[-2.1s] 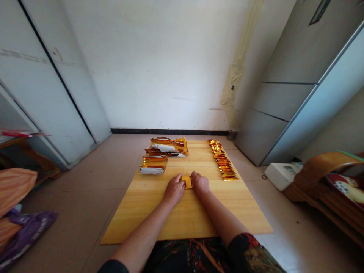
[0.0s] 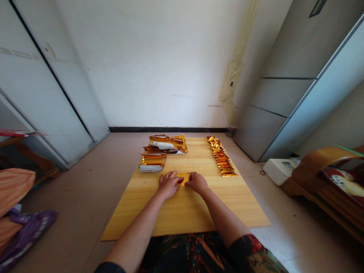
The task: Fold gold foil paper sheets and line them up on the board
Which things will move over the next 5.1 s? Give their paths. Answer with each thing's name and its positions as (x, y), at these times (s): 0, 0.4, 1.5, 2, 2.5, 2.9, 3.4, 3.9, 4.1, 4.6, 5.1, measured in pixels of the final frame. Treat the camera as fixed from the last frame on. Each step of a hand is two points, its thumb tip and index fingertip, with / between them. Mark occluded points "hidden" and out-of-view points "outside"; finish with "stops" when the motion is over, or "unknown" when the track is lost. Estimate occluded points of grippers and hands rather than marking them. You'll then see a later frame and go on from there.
left hand: (178, 185)/(183, 179) (178, 185)/(183, 179) (178, 185)/(183, 179) (177, 186)/(183, 179) (176, 185)/(183, 179) (180, 190)/(183, 180) (182, 188)/(182, 180) (181, 186)/(183, 181) (180, 183)/(183, 181) (178, 179)/(178, 181) (179, 178)/(175, 181)
right hand: (187, 184)/(189, 182) (182, 184)/(189, 179) (202, 182)/(201, 180) (186, 185)/(184, 185) (188, 185)/(187, 183) (198, 183)/(195, 181) (191, 184)/(191, 187) (190, 183)/(190, 185) (188, 189)/(188, 183) (193, 176)/(192, 173) (194, 176)/(193, 176)

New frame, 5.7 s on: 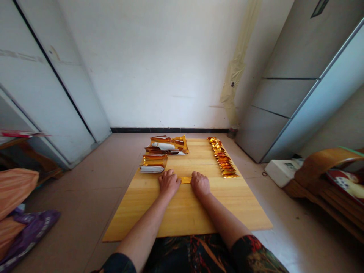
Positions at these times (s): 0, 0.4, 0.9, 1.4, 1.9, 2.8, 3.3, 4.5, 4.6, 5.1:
left hand: (179, 179)/(177, 180) (179, 178)/(178, 176) (181, 181)/(183, 184) (179, 181)/(183, 183) (175, 182)/(183, 180) (176, 182)/(182, 181) (176, 182)/(182, 181) (176, 184)/(180, 175) stops
right hand: (194, 177)/(194, 178) (194, 177)/(194, 179) (198, 177)/(196, 175) (191, 180)/(187, 180) (181, 183)/(187, 178) (193, 184)/(192, 180) (203, 181)/(201, 179) (190, 181)/(188, 177) stops

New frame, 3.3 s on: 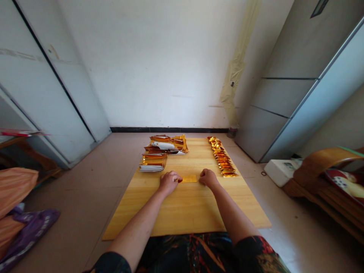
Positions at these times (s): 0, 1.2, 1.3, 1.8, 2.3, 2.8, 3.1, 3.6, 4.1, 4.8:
right hand: (202, 180)/(201, 178) (189, 180)/(188, 176) (190, 180)/(188, 176) (191, 181)/(188, 177) (192, 179)/(188, 177) (192, 181)/(188, 179) (189, 183)/(189, 185) (189, 183)/(187, 182) (190, 182)/(188, 183) (193, 177)/(190, 174)

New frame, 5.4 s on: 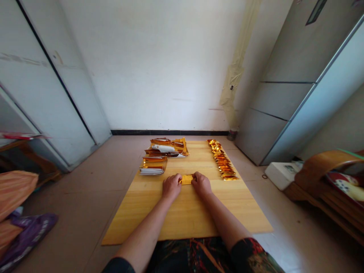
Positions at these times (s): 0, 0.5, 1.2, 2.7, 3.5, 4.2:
left hand: (178, 183)/(181, 180) (180, 184)/(185, 183) (183, 184)/(185, 186) (181, 189)/(184, 188) (183, 183)/(182, 185) (177, 185)/(182, 184)
right hand: (195, 180)/(193, 178) (194, 180)/(193, 179) (191, 180)/(191, 180) (195, 183)/(194, 181) (187, 181)/(184, 182) (189, 181)/(186, 180)

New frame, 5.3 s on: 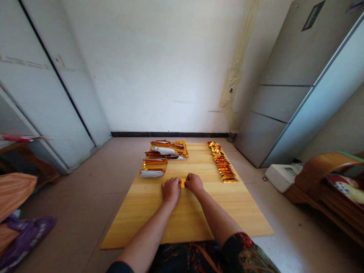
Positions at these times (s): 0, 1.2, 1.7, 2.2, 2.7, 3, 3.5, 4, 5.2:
left hand: (179, 183)/(180, 183) (183, 192)/(183, 192) (185, 189)/(187, 190) (183, 189)/(186, 190) (182, 189)/(184, 190) (179, 188)/(179, 187) (177, 190)/(181, 187) (177, 192)/(181, 187) (181, 190)/(183, 190)
right hand: (188, 183)/(186, 182) (194, 184)/(192, 177) (192, 179)/(191, 181) (190, 183)/(188, 181) (192, 183)/(190, 182) (193, 186)/(190, 186) (194, 188)/(191, 188) (195, 193)/(192, 190) (187, 188)/(185, 189)

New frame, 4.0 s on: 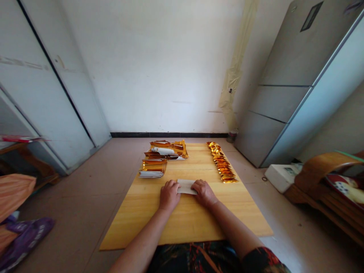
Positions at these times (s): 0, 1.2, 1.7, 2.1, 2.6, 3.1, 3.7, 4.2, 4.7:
left hand: (176, 192)/(180, 187) (181, 190)/(182, 191) (181, 192)/(182, 192) (182, 190)/(181, 192) (182, 189)/(181, 192) (181, 189)/(182, 191) (181, 190)/(181, 192) (182, 190)/(182, 193) (184, 191)/(182, 192)
right hand: (194, 193)/(191, 191) (186, 189)/(184, 190) (197, 190)/(196, 193) (189, 184)/(188, 178) (189, 184)/(188, 178) (191, 184)/(188, 182) (185, 192)/(185, 189) (185, 194)/(185, 189) (196, 199)/(195, 189)

